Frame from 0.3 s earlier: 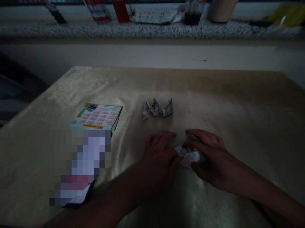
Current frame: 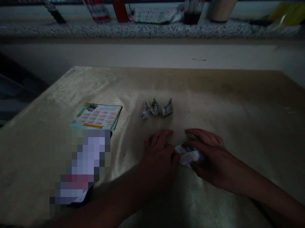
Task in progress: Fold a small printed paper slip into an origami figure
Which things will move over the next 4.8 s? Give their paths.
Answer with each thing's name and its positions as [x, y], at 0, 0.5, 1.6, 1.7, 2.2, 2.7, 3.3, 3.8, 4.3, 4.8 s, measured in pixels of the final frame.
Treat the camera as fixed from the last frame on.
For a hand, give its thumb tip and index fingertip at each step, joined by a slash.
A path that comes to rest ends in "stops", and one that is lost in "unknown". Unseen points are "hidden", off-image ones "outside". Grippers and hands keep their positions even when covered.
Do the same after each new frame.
left hand: [178, 154]/[175, 158] [178, 154]/[175, 158] [178, 153]/[175, 158] [178, 153]/[175, 158] [179, 153]/[175, 157] [179, 153]/[176, 156] [179, 153]/[176, 150] [181, 158]/[182, 153] [190, 162]/[181, 151] [186, 163]/[179, 158]
right hand: [197, 162]/[183, 146] [196, 162]/[183, 147] [195, 162]/[183, 147] [196, 162]/[183, 147] [196, 162]/[182, 148] [196, 164]/[179, 151] [196, 164]/[180, 152] [196, 164]/[180, 152] [201, 168]/[180, 153] [196, 163]/[180, 153]

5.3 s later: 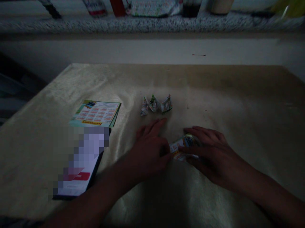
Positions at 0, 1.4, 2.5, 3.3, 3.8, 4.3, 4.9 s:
small printed paper slip: [183, 148] [189, 158] [190, 149] [190, 140] [189, 139] [188, 139] [187, 146]
left hand: [167, 155]/[166, 155] [177, 153]/[179, 149] [182, 160]/[190, 156] [184, 144]/[170, 151] [184, 144]/[162, 151] [184, 155]/[190, 143] [183, 150]/[185, 149]
right hand: [190, 157]/[179, 150] [200, 149]/[193, 148] [202, 156]/[200, 159] [196, 145]/[202, 157] [196, 144]/[202, 157] [197, 143]/[212, 149] [201, 148]/[196, 147]

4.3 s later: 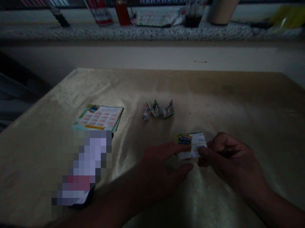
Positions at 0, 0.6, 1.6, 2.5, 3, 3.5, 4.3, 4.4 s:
small printed paper slip: [192, 146] [191, 153] [193, 153] [192, 161] [189, 157] [185, 154] [188, 145] [186, 144]
left hand: [188, 162]/[193, 150] [187, 157]/[188, 156] [181, 154]/[180, 159] [191, 164]/[191, 157] [190, 166]/[187, 154] [190, 170]/[185, 142] [182, 173]/[195, 160] [182, 167]/[190, 167]
right hand: [201, 150]/[216, 157] [205, 155]/[200, 154] [217, 163]/[207, 165] [206, 154]/[202, 157] [200, 153]/[198, 151] [197, 156]/[196, 150] [198, 154]/[191, 146] [195, 154]/[188, 150]

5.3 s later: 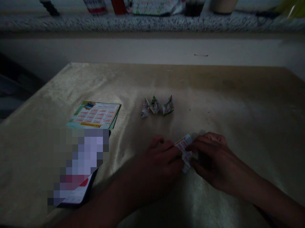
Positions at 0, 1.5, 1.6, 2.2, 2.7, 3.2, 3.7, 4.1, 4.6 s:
left hand: [181, 167]/[182, 169] [178, 153]/[174, 157] [178, 153]/[174, 157] [179, 153]/[172, 157] [177, 158]/[182, 152] [183, 161]/[179, 151] [182, 161]/[179, 151] [172, 158]/[177, 153] [164, 156]/[169, 153]
right hand: [193, 161]/[184, 151] [192, 158]/[185, 152] [192, 158]/[184, 152] [192, 160]/[177, 150] [192, 161]/[177, 154] [193, 161]/[177, 153] [192, 160]/[175, 151] [188, 161]/[176, 150] [189, 159]/[183, 145]

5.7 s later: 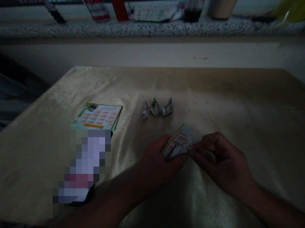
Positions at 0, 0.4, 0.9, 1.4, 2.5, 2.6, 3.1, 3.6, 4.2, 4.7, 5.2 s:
small printed paper slip: [179, 144] [189, 135] [190, 135] [184, 151] [177, 151] [177, 151] [176, 150] [178, 150] [178, 151] [178, 149] [179, 153]
left hand: [186, 155]/[184, 145] [174, 144]/[168, 130] [177, 143]/[172, 132] [166, 159]/[190, 142] [175, 162]/[170, 162] [172, 160]/[169, 162] [172, 156]/[172, 156] [173, 154]/[168, 155] [173, 151]/[170, 152] [175, 154]/[169, 153] [161, 154]/[158, 154]
right hand: [192, 151]/[202, 153] [200, 154]/[224, 167] [201, 149]/[216, 150] [198, 146]/[203, 137] [186, 162]/[179, 158] [187, 161]/[179, 159] [186, 163]/[180, 158] [186, 155]/[183, 154] [184, 152]/[186, 154] [181, 153]/[185, 153] [196, 151]/[198, 151]

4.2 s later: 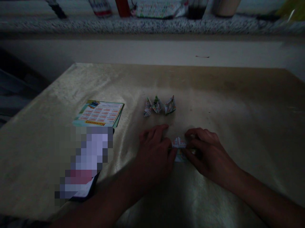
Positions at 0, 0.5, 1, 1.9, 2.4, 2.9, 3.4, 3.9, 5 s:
small printed paper slip: [179, 149] [179, 147] [180, 151] [185, 147] [184, 154] [191, 150] [194, 148] [191, 153] [193, 148]
left hand: [174, 149]/[171, 150] [176, 152]/[170, 151] [162, 152]/[159, 152] [186, 155]/[184, 146] [191, 161]/[185, 143] [190, 159]/[184, 139] [185, 155]/[182, 138] [184, 150]/[183, 150] [183, 150]/[183, 149]
right hand: [185, 150]/[187, 152] [182, 151]/[186, 151] [197, 150]/[199, 150] [191, 152]/[192, 143] [195, 155]/[190, 142] [193, 153]/[193, 135] [198, 153]/[199, 145] [194, 151]/[193, 147] [194, 153]/[195, 152]

